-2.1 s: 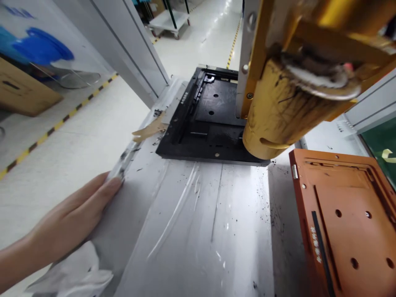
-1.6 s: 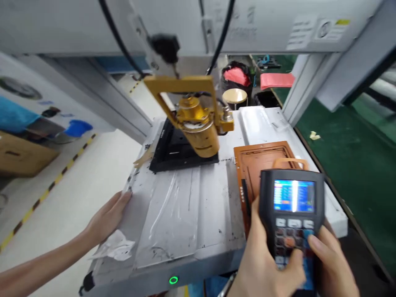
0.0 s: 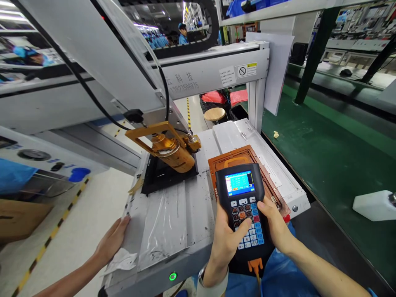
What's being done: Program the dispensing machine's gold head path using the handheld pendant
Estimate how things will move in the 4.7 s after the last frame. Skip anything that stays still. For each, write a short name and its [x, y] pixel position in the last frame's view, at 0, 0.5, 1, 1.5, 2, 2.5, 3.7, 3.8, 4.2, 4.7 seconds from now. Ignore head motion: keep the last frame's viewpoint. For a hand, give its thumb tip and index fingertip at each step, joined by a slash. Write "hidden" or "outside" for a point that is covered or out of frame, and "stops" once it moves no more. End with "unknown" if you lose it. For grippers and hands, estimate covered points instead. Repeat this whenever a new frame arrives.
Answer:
left hand: [248, 216]/[234, 192] [241, 213]/[235, 191] [235, 212]/[233, 189] [233, 202]/[235, 192] [232, 207]/[235, 197] [231, 206]/[235, 201] [231, 205]/[233, 190] [231, 205]/[234, 191] stops
right hand: [256, 201]/[244, 195] [254, 223]/[243, 203] [254, 223]/[243, 204] [255, 221]/[246, 201] [254, 221]/[247, 203] [255, 221]/[247, 201] [259, 227]/[246, 202] [258, 226]/[246, 202] [253, 220]/[243, 206] [258, 230]/[246, 202]

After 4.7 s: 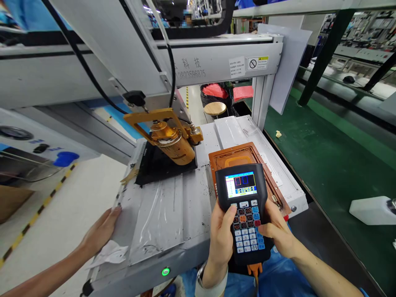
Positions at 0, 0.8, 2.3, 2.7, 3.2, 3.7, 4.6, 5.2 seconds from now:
left hand: [232, 202]/[236, 191] [233, 203]/[234, 190] [232, 206]/[232, 190] [232, 206]/[232, 190] [233, 205]/[232, 190] [232, 206]/[232, 190] [231, 205]/[229, 190] [232, 205]/[228, 189]
right hand: [259, 228]/[248, 200] [256, 224]/[246, 201] [253, 202]/[244, 205] stops

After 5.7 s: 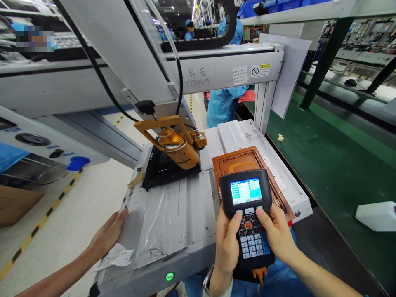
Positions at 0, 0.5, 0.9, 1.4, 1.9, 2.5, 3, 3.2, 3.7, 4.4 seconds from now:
right hand: [255, 207]/[247, 206] [256, 207]/[247, 206] [256, 207]/[247, 204] [261, 227]/[250, 203] [255, 225]/[247, 211] stops

